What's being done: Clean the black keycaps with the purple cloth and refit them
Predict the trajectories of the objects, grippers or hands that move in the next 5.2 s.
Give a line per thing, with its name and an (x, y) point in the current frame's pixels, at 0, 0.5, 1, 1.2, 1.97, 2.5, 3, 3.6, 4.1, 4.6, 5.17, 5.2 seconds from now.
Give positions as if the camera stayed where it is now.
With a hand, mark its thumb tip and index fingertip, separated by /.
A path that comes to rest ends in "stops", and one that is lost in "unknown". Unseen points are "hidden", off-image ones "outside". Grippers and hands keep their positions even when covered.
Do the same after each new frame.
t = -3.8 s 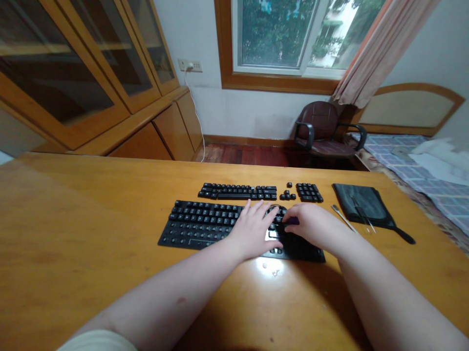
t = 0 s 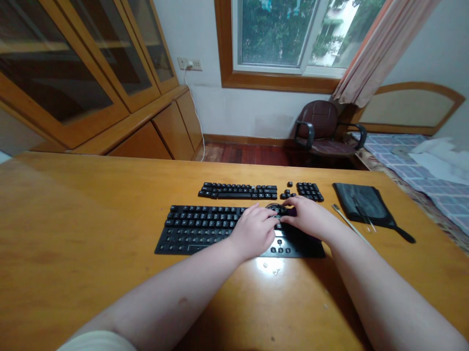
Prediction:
purple cloth: (291, 213) (311, 207) (307, 194) (305, 195) (301, 239) (298, 238) (283, 219) (282, 224) (279, 225) (279, 225) (277, 222) (277, 222)
black keycap: (289, 184) (289, 184) (289, 184) (288, 185) (278, 213) (274, 213) (264, 206) (268, 209) (269, 213) (267, 208) stops
left hand: (272, 229)/(280, 224) (273, 225)/(280, 223) (272, 225)/(278, 222) (272, 225)/(278, 222) (277, 225)/(281, 212) (273, 222)/(277, 218) (266, 211)/(267, 203) (269, 213)/(268, 207) (271, 218)/(271, 213) (270, 216)/(269, 203) (267, 212)/(268, 203) (267, 212)/(268, 203)
right hand: (282, 217)/(283, 206) (313, 187)/(305, 186) (291, 185)/(289, 179) (289, 187)/(291, 183) (282, 215)/(281, 214) (275, 217)/(275, 217) (278, 215)/(274, 198) (280, 202)/(276, 206) (274, 210)/(271, 210) (273, 208)/(272, 207) stops

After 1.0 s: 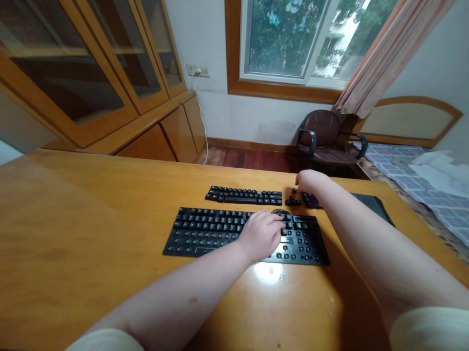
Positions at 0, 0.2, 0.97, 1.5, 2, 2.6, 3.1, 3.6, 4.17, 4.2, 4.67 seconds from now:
purple cloth: (311, 201) (309, 202) (307, 245) (305, 244) (289, 225) (290, 230) (287, 231) (286, 231) (284, 227) stops
black keycap: (294, 190) (294, 191) (287, 218) (283, 219) (274, 211) (278, 214) (280, 218) (277, 213) (278, 212) (278, 212) (281, 215)
left hand: (279, 230)/(285, 228) (279, 230)/(285, 228) (284, 230)/(288, 218) (280, 227)/(284, 223) (274, 216)/(275, 209) (277, 219)/(276, 213) (279, 223)/(279, 218) (277, 221)/(277, 208) (275, 217)/(276, 208) stops
right hand: (296, 191)/(294, 186) (294, 193)/(295, 190) (289, 221)/(288, 220) (282, 223)/(282, 222) (284, 220)/(280, 204) (289, 208)/(284, 211) (282, 215)/(279, 215) stops

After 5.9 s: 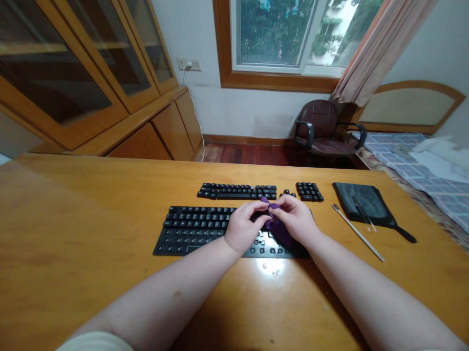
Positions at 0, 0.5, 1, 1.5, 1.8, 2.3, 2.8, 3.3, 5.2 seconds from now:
purple cloth: (277, 226) (282, 227) (288, 229) (293, 220) (289, 221) (289, 221) (307, 233) (308, 236) hidden
black keycap: (267, 211) (265, 206) (271, 213) (286, 220) (284, 222) (283, 223) hidden hidden hidden
left hand: (268, 216)/(268, 207) (263, 211)/(262, 195) (265, 215)/(263, 191) (276, 230)/(279, 218) (277, 230)/(278, 219) (276, 230)/(280, 223) (278, 238)/(285, 227) (279, 239)/(284, 228) (275, 227)/(279, 219)

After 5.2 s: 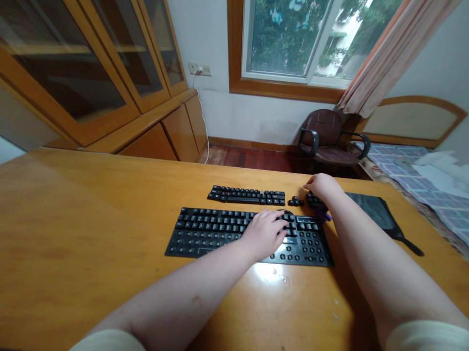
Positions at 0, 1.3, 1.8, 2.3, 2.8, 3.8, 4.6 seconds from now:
purple cloth: hidden (297, 233) (281, 232) (284, 235) (281, 230) (284, 228) (284, 227)
left hand: (286, 233)/(289, 225) (283, 222)/(281, 215) (279, 219)/(281, 210) (282, 222)/(285, 217) (281, 220)/(286, 214) (280, 218)/(284, 208) (279, 218)/(281, 208)

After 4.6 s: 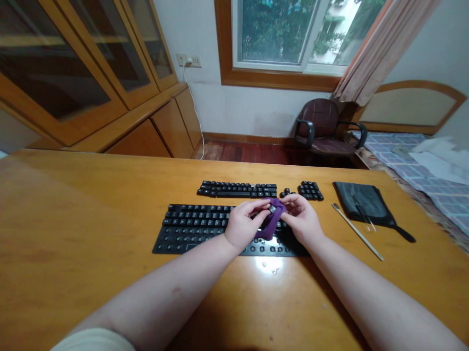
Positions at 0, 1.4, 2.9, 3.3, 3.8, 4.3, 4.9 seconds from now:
purple cloth: (272, 220) (277, 227) (321, 227) hidden hidden hidden (320, 198)
black keycap: (272, 209) hidden (305, 214) (294, 219) (292, 220) (293, 219) hidden
left hand: (268, 211)/(270, 201) (269, 217)/(275, 207) (279, 234)/(279, 213) (279, 234)/(279, 213) (279, 233)/(279, 213) (280, 233)/(280, 208) (276, 227)/(273, 206)
right hand: (277, 212)/(284, 204) (279, 207)/(280, 198) (306, 215)/(304, 211) (297, 226)/(292, 225) (297, 225)/(296, 231) (302, 223)/(299, 225) (303, 180)/(310, 182)

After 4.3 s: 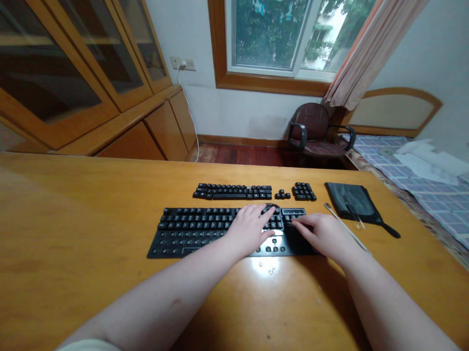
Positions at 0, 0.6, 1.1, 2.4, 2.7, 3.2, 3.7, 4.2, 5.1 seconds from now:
purple cloth: hidden (314, 198) (308, 198) (309, 199) (317, 205) (284, 252) (276, 227) (273, 224) (272, 226)
black keycap: hidden hidden hidden (295, 184) (299, 182) (271, 221) stops
left hand: (275, 233)/(275, 209) (272, 227)/(268, 207) (272, 227)/(269, 207) (272, 227)/(268, 207) (272, 226)/(271, 208) (273, 227)/(278, 217) (273, 224)/(275, 217) (269, 221)/(270, 215) (271, 222)/(271, 219)
right hand: (297, 223)/(294, 225) (297, 181)/(304, 183) (293, 185)/(300, 183) (293, 185)/(297, 185) (295, 183)/(299, 185) (276, 223)/(274, 220) (284, 216)/(282, 209) (276, 224)/(275, 216) (275, 225)/(271, 221)

